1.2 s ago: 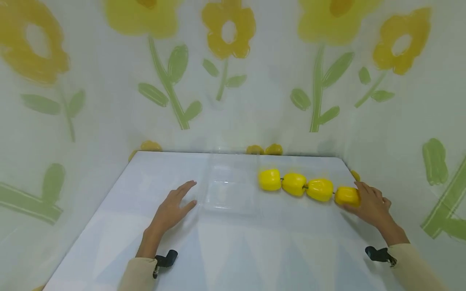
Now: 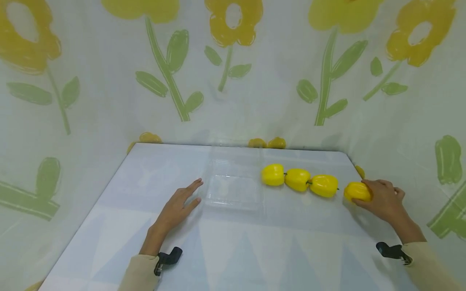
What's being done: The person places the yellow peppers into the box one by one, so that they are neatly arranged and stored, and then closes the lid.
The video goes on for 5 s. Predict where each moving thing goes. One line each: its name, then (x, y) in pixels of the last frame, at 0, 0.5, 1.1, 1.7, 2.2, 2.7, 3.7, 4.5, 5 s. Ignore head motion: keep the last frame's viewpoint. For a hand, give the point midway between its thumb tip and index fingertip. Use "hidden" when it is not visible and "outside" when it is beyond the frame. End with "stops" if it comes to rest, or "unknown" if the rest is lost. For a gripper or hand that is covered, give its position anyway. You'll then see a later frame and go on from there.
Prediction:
yellow bell pepper: (358, 192) (356, 188) (348, 181) (339, 179) (329, 177) (322, 176) (306, 173) (293, 170) (285, 170)
right hand: (359, 192) (357, 187) (347, 182) (337, 180) (329, 178) (321, 176) (304, 174) (291, 172) (285, 172)

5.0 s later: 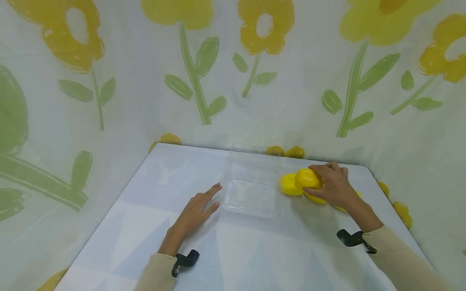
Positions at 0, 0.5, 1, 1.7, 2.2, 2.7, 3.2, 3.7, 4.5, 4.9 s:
yellow bell pepper: (308, 179) (302, 179) (293, 178) (284, 179) (274, 178) (266, 178) (259, 178) (250, 179) (240, 178) (239, 179)
right hand: (307, 181) (300, 179) (292, 179) (281, 179) (272, 178) (264, 179) (256, 179) (247, 177) (237, 178) (236, 179)

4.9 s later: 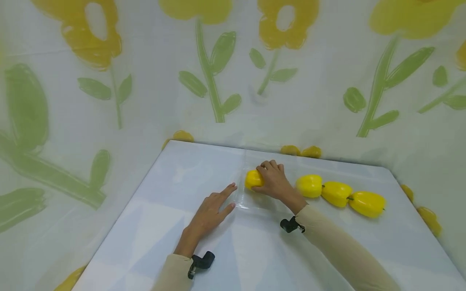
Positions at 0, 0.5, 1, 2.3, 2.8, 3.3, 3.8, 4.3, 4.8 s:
right hand: (253, 180) (251, 181) (262, 182) (314, 186) (330, 189) (343, 194) (357, 196) (365, 200) (367, 200)

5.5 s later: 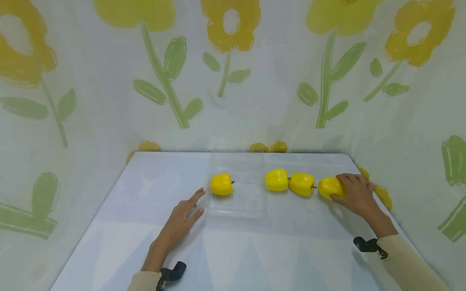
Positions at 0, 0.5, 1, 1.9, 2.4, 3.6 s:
yellow bell pepper: (331, 189) (330, 185) (323, 181) (304, 176) (292, 173) (258, 172)
right hand: (334, 187) (333, 184) (327, 180) (309, 177) (296, 174) (265, 174)

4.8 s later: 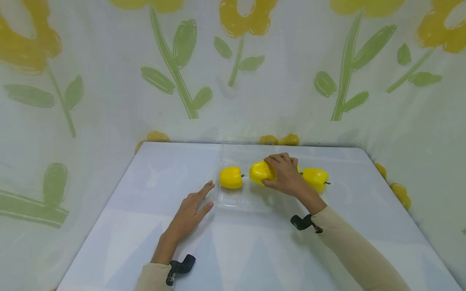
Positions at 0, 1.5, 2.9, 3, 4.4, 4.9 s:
right hand: (262, 171) (257, 177) (281, 173) (283, 173) (315, 178) (318, 179)

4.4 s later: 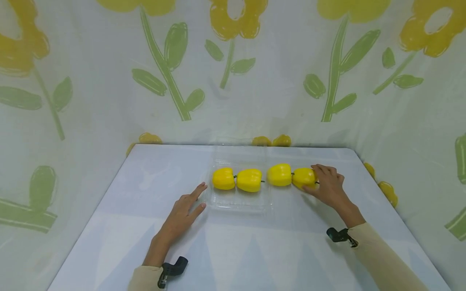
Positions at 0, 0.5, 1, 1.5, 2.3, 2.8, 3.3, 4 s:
yellow bell pepper: (304, 179) (305, 179) (309, 178) (312, 177) (310, 176) (304, 175) (295, 175) (279, 175)
right hand: (307, 178) (309, 178) (313, 177) (317, 177) (315, 175) (310, 174) (302, 174) (287, 175)

